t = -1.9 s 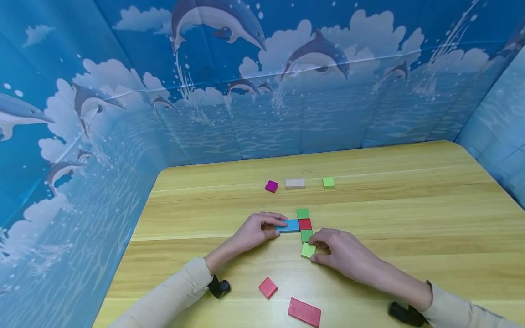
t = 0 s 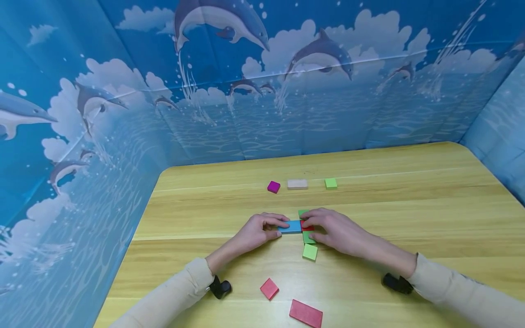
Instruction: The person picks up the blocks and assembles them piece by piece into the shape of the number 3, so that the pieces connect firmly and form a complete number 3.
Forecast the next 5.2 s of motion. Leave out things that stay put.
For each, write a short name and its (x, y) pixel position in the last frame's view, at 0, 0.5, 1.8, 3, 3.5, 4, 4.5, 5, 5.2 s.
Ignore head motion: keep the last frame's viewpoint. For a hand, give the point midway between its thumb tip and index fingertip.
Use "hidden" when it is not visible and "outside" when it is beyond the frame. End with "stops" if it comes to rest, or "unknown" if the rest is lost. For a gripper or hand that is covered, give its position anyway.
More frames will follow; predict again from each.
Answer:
red rectangular block: (306, 314) (306, 314) (306, 314) (306, 314) (306, 312) (304, 295) (296, 274) (293, 266) (294, 265)
left hand: (293, 229) (294, 230) (298, 252) (308, 320) (308, 313) (307, 297) (301, 279) (299, 271) (300, 271)

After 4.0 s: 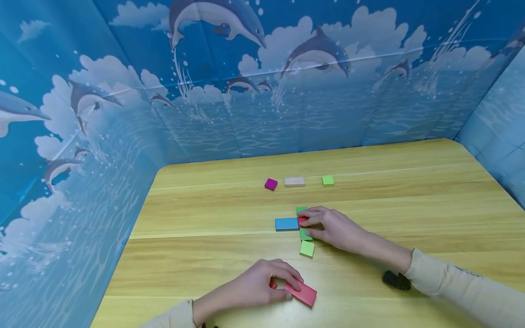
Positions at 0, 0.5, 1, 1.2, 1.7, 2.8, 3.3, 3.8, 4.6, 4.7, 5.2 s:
red rectangular block: (301, 292) (293, 271) (290, 264) stops
red square block: (272, 284) (272, 284) (272, 284) (272, 284) (272, 284) (272, 284) (272, 284) (267, 286) (260, 272) (260, 270) (259, 260)
left hand: (304, 294) (299, 276) (296, 269) (297, 268) (299, 267) (288, 267) (282, 282) (280, 287) (273, 274) (271, 271) (271, 261)

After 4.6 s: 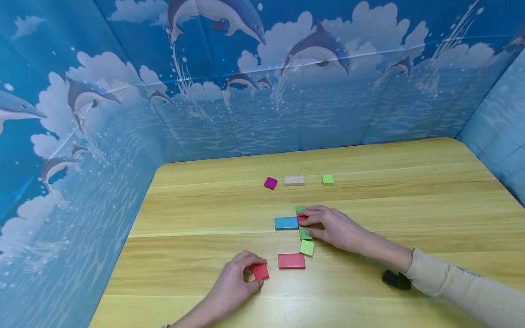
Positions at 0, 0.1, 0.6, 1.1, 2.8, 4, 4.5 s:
red square block: (260, 272) (259, 269) (258, 259) (264, 254) (269, 256) stops
left hand: (273, 273) (271, 270) (270, 260) (275, 253) (282, 258) (283, 231) (289, 226)

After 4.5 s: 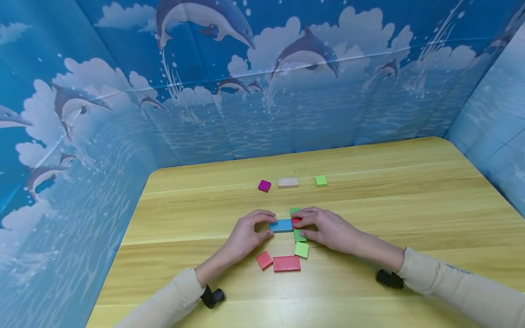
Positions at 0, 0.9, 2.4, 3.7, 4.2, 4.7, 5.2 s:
light green square block: (321, 180) (321, 180) (320, 180) (315, 189) (306, 193) (297, 196) (292, 199)
right hand: (303, 231) (303, 230) (330, 187) (326, 190) (317, 194) (308, 197) (302, 201)

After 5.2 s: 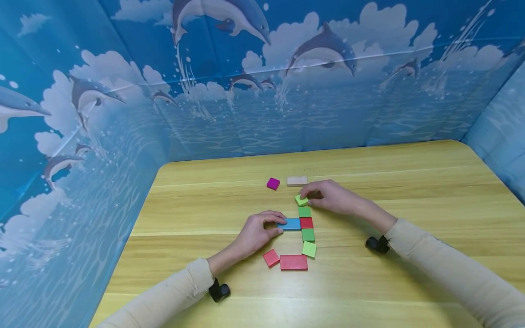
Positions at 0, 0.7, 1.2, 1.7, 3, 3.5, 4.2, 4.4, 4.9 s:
right hand: (312, 201) (311, 203) (311, 203) (312, 204) (317, 208) (314, 224) (314, 230) stops

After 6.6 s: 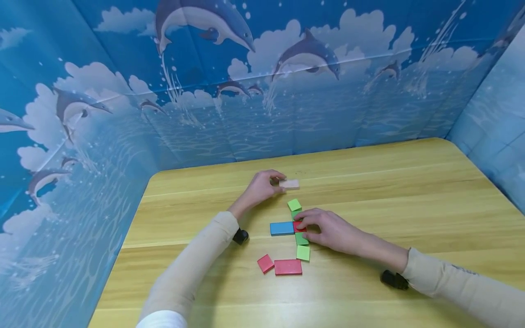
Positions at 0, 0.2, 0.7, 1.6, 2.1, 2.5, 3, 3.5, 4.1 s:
beige rectangular block: (289, 184) (289, 185) (289, 184) (285, 188) (281, 194) stops
left hand: (294, 184) (294, 184) (295, 185) (290, 190) (286, 194) (284, 195) (285, 198) (285, 199) (284, 194)

